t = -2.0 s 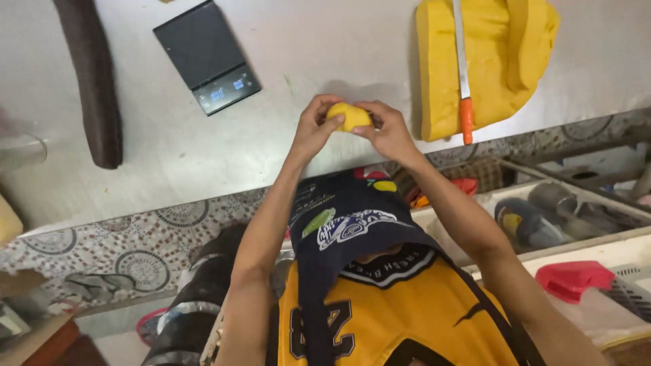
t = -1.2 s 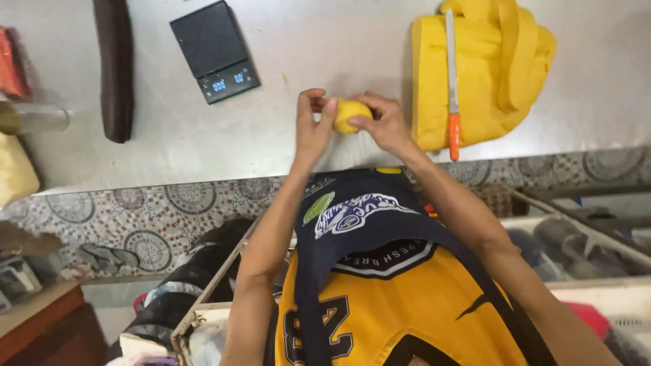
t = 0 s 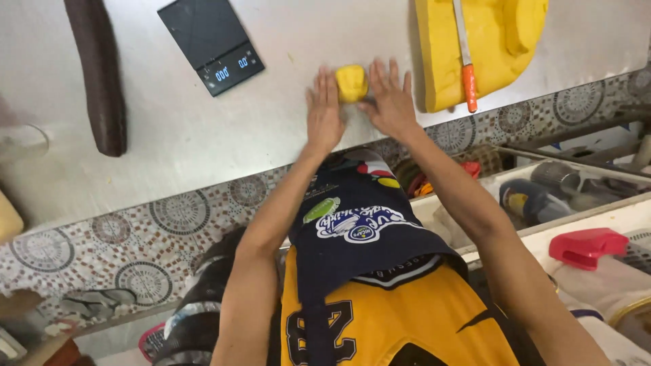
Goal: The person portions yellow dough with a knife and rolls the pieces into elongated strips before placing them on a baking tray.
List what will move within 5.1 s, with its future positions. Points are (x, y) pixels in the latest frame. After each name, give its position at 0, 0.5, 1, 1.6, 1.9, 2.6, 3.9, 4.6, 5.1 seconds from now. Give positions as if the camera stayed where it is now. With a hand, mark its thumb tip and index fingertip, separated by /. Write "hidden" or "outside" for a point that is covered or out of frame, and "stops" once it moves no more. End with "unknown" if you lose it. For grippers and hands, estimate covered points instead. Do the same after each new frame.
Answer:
left hand: (344, 116)/(338, 78) (346, 99)/(345, 73) (337, 121)/(347, 95) (347, 130)/(340, 95) (350, 107)/(350, 75) (355, 133)/(356, 107) (351, 139)/(354, 116) (331, 141)/(336, 116) (347, 137)/(351, 116)
right hand: (356, 111)/(366, 73) (359, 108)/(350, 71) (361, 121)/(361, 94) (360, 123)/(369, 84) (356, 112)/(358, 71) (357, 137)/(359, 105) (365, 141)/(361, 114) (375, 127)/(372, 110) (360, 136)/(359, 114)

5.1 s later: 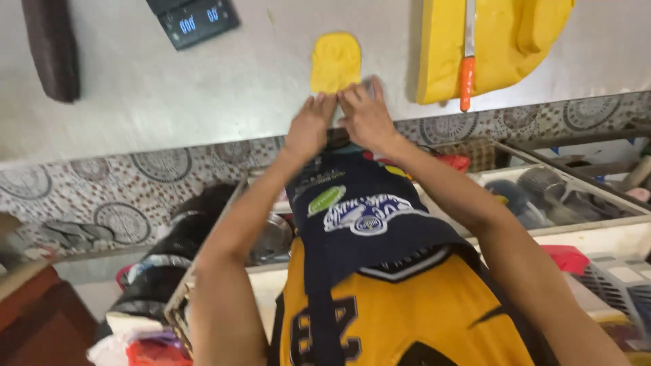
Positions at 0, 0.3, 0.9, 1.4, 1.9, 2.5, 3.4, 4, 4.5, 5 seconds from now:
yellow dough piece: (336, 64) (340, 67) (334, 77) (326, 84) (329, 84) (334, 80) hidden hidden (328, 71) hidden
left hand: (324, 118)/(332, 95) (329, 45)/(325, 38) (341, 68)/(335, 15) (336, 64)/(346, 24) (335, 84)/(338, 39) (350, 81)/(352, 29) (337, 80)/(342, 39) (333, 110)/(331, 65) (330, 37)/(319, 5) unknown
right hand: (338, 120)/(340, 95) (348, 44)/(355, 42) (326, 29)/(337, 33) (329, 37)/(338, 49) (323, 46)/(334, 55) (336, 51)/(342, 57) (326, 51)/(330, 53) (323, 89)/(331, 59) (328, 37)/(343, 9) unknown

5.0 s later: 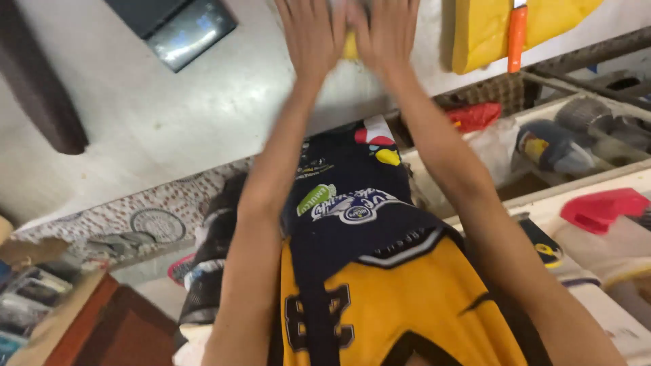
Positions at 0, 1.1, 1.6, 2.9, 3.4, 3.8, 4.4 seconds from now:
yellow dough piece: hidden (353, 35) outside (362, 26) (362, 73) outside outside

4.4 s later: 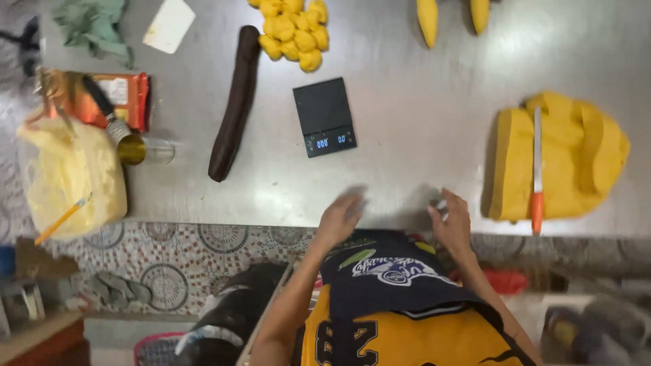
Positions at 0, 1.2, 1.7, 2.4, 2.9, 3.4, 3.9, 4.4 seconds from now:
tapered yellow dough roll: outside outside outside outside (421, 191) (424, 179) (427, 169) (430, 160)
left hand: (362, 213)/(363, 195) outside unknown
right hand: (430, 206)/(443, 189) (354, 34)/(368, 14) (343, 21)/(360, 4) (359, 52)/(393, 12) (447, 192)/(450, 169) unknown

